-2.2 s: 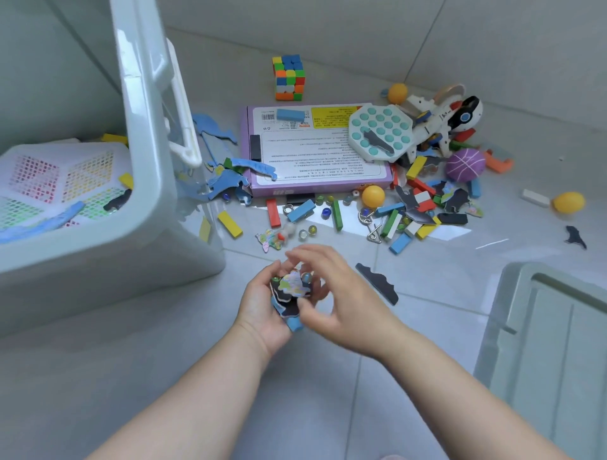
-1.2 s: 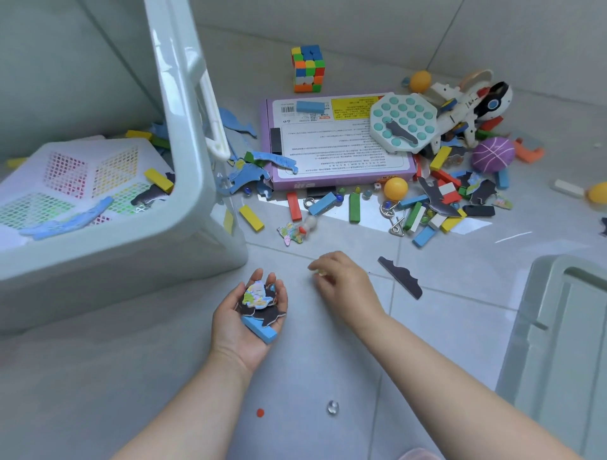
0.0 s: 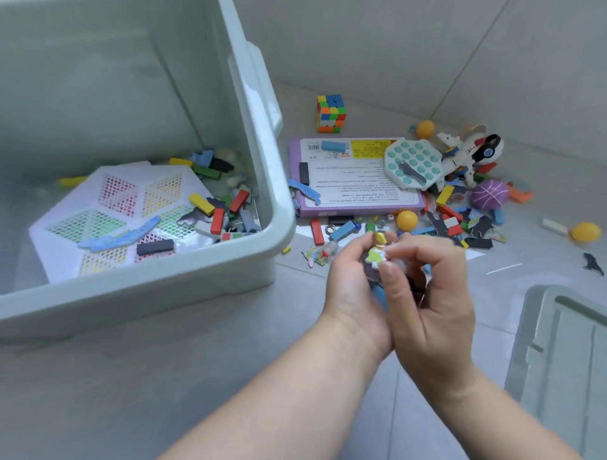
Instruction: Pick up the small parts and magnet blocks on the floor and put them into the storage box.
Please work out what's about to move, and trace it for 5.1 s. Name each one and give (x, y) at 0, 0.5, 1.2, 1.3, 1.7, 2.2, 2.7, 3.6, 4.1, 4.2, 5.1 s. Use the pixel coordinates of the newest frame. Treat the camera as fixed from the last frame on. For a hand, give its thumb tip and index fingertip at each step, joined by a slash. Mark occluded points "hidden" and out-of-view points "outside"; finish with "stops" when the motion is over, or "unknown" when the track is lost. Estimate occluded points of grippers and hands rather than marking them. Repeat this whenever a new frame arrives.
bunch of flat magnets with a blue block: (381, 268) outside hidden hidden hidden hidden hidden hidden hidden hidden hidden
long black wavy magnet: (418, 297) (418, 297) (418, 297) (418, 297) (411, 294) (386, 271) (382, 273) (378, 253) (364, 268) (364, 269) (420, 197)
green block: (421, 242) (421, 242) (421, 242) (421, 242) (421, 242) (421, 242) (396, 252) (385, 274) (379, 295) (377, 297) hidden
dark shark-shaped magnet: (438, 226) (438, 226) (438, 226) (438, 226) (438, 226) (438, 226) (438, 226) (409, 243) (377, 303) (376, 305) (207, 263)
red block: (454, 230) (454, 230) (454, 230) (454, 230) (454, 230) (454, 230) (454, 230) (401, 258) (381, 280) (380, 283) (233, 216)
pair of white and blue blocks: (433, 259) (433, 259) (433, 259) (433, 259) (433, 259) hidden hidden hidden (423, 258) (423, 252) (424, 244)
left hand: (385, 229)/(396, 237) (22, 160)/(22, 166) (377, 164)/(421, 130) (467, 258)/(489, 220) (374, 285)/(381, 251) (392, 281)/(397, 271) (393, 242)/(397, 254) (389, 232)/(411, 251) (386, 258)/(395, 265) (384, 259)/(395, 264) (444, 173)/(482, 201)
right hand: (382, 256)/(385, 250) (138, 163)/(113, 151) (468, 262)/(470, 251) (473, 282)/(473, 272) (416, 304)/(418, 288) (432, 246)/(439, 238) (396, 263)/(412, 243) (411, 258)/(423, 243) (420, 249)/(429, 239) (412, 251)/(426, 239) (411, 260)/(430, 182)

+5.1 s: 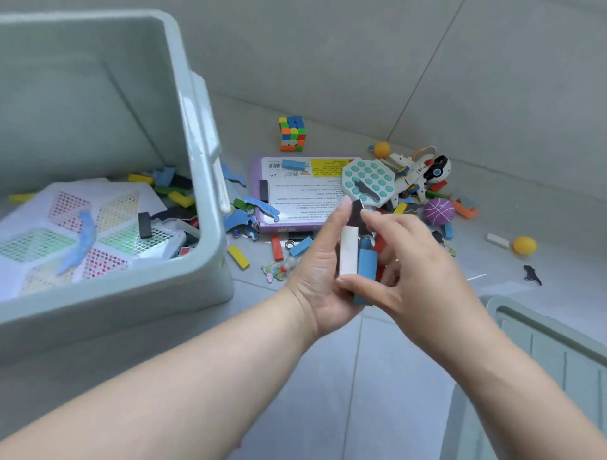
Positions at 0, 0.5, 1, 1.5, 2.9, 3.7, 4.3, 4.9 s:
orange ping-pong ball: (358, 232) (358, 232) (358, 232) (358, 232) (320, 288) (312, 281) (318, 282) (320, 281)
long black wavy magnet: (357, 216) outside (72, 294) stops
dark shark-shaped magnet: (151, 281) outside (9, 253) stops
red block: (180, 233) (25, 167) outside stops
pair of white and blue blocks: (358, 261) outside outside stops
blue block: (368, 241) (368, 241) (368, 241) (368, 241) (368, 241) (368, 241) (368, 241) (305, 292)
left hand: (358, 198)/(395, 223) outside outside (361, 335)/(372, 304) (314, 262)/(331, 267) (310, 263)/(321, 257) (306, 261)/(323, 259) (307, 261)/(319, 262)
right hand: (334, 279)/(350, 206) outside/(63, 194) outside/(286, 417) (379, 344)/(370, 335) (357, 253)/(355, 245) (352, 245)/(367, 224) (359, 234)/(359, 231) (363, 259)/(372, 247)

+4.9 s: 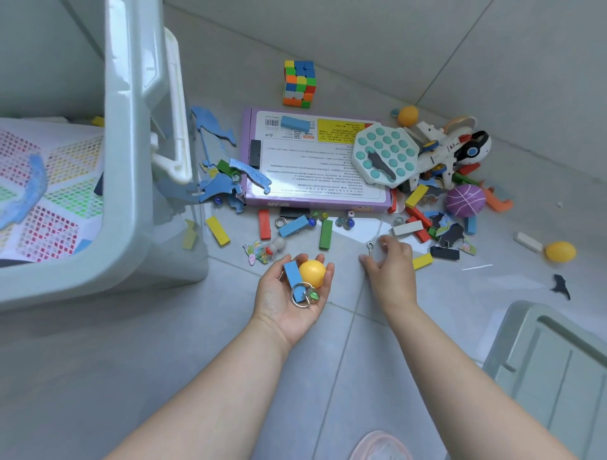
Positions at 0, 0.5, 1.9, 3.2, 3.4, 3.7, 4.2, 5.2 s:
orange ping-pong ball: (312, 273) (320, 266) outside outside outside outside outside hidden
green block: (325, 234) (325, 234) (325, 234) (336, 249) (332, 229) (413, 145) outside hidden
blue block: (295, 281) (306, 271) (100, 254) (100, 254) (100, 254) (100, 254) hidden hidden
blue block: (293, 226) (293, 226) (293, 226) hidden hidden (364, 191) outside hidden
bunch of red, yellow and white blocks: (415, 235) (415, 235) (415, 235) (402, 224) (425, 227) (476, 158) outside hidden
left hand: (298, 252)/(312, 257) (305, 242)/(324, 249) (320, 328)/(362, 304) (335, 241)/(333, 224) (331, 228)/(325, 213) (418, 159)/(426, 136) outside (329, 302)/(353, 287)
right hand: (366, 252)/(380, 238) (359, 257)/(359, 240) (370, 263)/(367, 255) (403, 230)/(404, 220) (421, 226)/(426, 219) (487, 133)/(485, 137) outside (505, 310)/(515, 308)

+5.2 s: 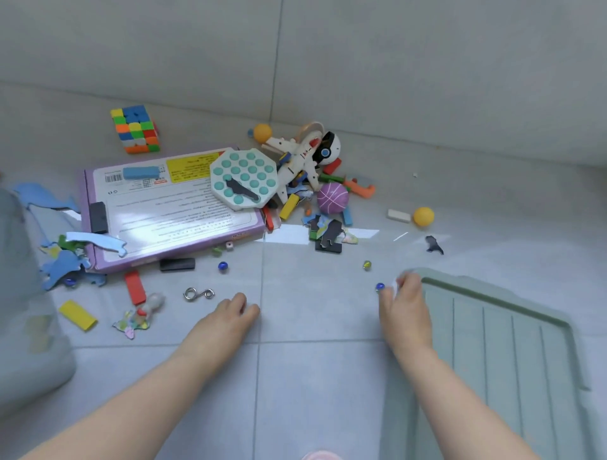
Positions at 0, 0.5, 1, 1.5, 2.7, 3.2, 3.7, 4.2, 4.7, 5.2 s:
small grey mouse figure: (150, 304) (150, 304) (150, 304) (150, 304) (150, 304) (150, 304) (160, 303) (111, 388) (99, 391) (85, 385)
colorful flat cartoon magnet: (131, 323) (131, 323) (131, 323) (131, 323) (131, 323) (131, 323) (131, 323) (131, 323) (118, 337) (85, 408)
handful of glass marbles: (380, 286) (368, 263) (391, 288) (312, 261) (233, 254) (155, 351) (114, 396) (119, 403) (110, 405) hidden
left hand: (230, 342)/(249, 317) (235, 262)/(224, 240) (204, 263)/(204, 253) (231, 256)/(210, 248) (150, 291)/(179, 284) (147, 324)/(154, 317) (87, 371)/(114, 357) (99, 365)/(112, 363) (80, 369)/(101, 359) (75, 366)/(90, 354)
right hand: (388, 287)/(396, 281) (366, 260)/(375, 262) (406, 297)/(405, 302) (306, 248)/(302, 255) (216, 253)/(220, 251) (155, 318)/(135, 313) (149, 313)/(136, 300) (142, 324)/(133, 297) (99, 360)/(101, 311) (124, 314)/(130, 305)

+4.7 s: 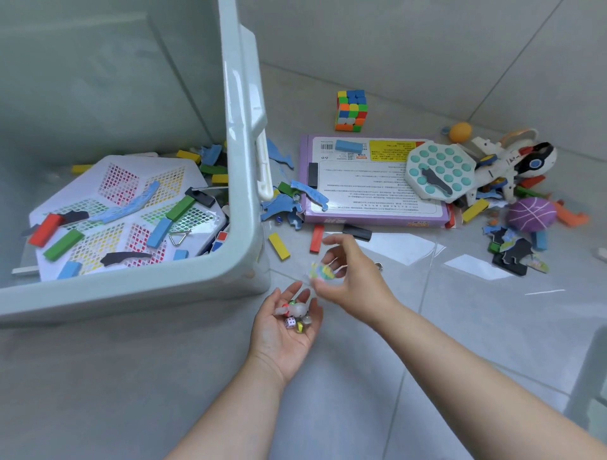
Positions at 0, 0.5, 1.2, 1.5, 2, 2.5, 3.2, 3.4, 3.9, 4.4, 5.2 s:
octagonal teal pop-it toy: (440, 170) (440, 170) (440, 170) (440, 170) (440, 170) (440, 170) (440, 170) (440, 170) (440, 170) (438, 172) (434, 135)
red block: (317, 238) (314, 238) (317, 304) (309, 299) (325, 289) (368, 263) (143, 244) (160, 219) stops
black block: (357, 232) (357, 232) (357, 232) (340, 239) (326, 304) (373, 280) (93, 246) (97, 258) (105, 282) stops
small grey mouse figure: (293, 309) (298, 299) (305, 294) (295, 292) hidden hidden hidden (105, 254) (133, 233) stops
colorful flat cartoon magnet: (324, 272) (300, 316) (311, 311) (299, 309) (313, 313) (352, 288) hidden hidden hidden hidden hidden
twisted metal ring puzzle: (377, 267) (377, 267) (377, 267) (377, 267) (377, 267) (389, 250) (271, 244) (244, 243) (188, 240) stops
left hand: (287, 286)/(304, 285) (296, 281)/(313, 276) (312, 277)/(331, 272) (297, 276)/(317, 268) (314, 273)/(330, 270) (348, 248)/(366, 245) outside outside (424, 207)/(482, 182) (409, 264)/(394, 236) (470, 123)/(404, 106)
right hand: (308, 284)/(318, 247) (310, 259)/(313, 253) (370, 241)/(372, 223) (346, 246)/(345, 235) (375, 267)/(375, 249) (388, 260)/(394, 260) (66, 225)/outside (122, 245)/(17, 261) (457, 230)/(452, 217) (444, 180)/(465, 170) (475, 138)/(475, 113)

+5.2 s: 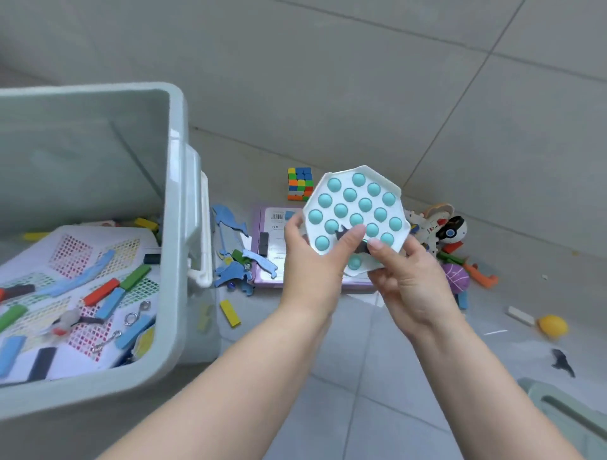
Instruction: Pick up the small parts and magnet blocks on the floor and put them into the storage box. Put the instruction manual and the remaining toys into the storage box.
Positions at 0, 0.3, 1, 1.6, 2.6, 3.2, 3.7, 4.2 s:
purple game box with printed instructions: (280, 245) (280, 245) (280, 245) (280, 245) (330, 250) (359, 170) hidden outside
octagonal teal pop-it toy: (356, 218) (206, 169) (144, 280) (144, 280) (144, 280) (144, 280) (144, 280) hidden
blue block: (295, 214) (295, 214) (295, 214) (295, 214) (270, 237) hidden hidden hidden
left hand: (363, 229)/(319, 207) (136, 175)/(104, 136) (85, 388)/(100, 360) (303, 280)/(254, 259) (304, 301)/(268, 279) (311, 330)/(277, 295) (207, 379)/(206, 307) unknown
right hand: (368, 239)/(371, 217) (146, 221)/(177, 173) (159, 336)/(147, 321) (372, 292)/(377, 272) (384, 270)/(393, 280) (506, 182)/(518, 178) outside (125, 236)/(39, 227)

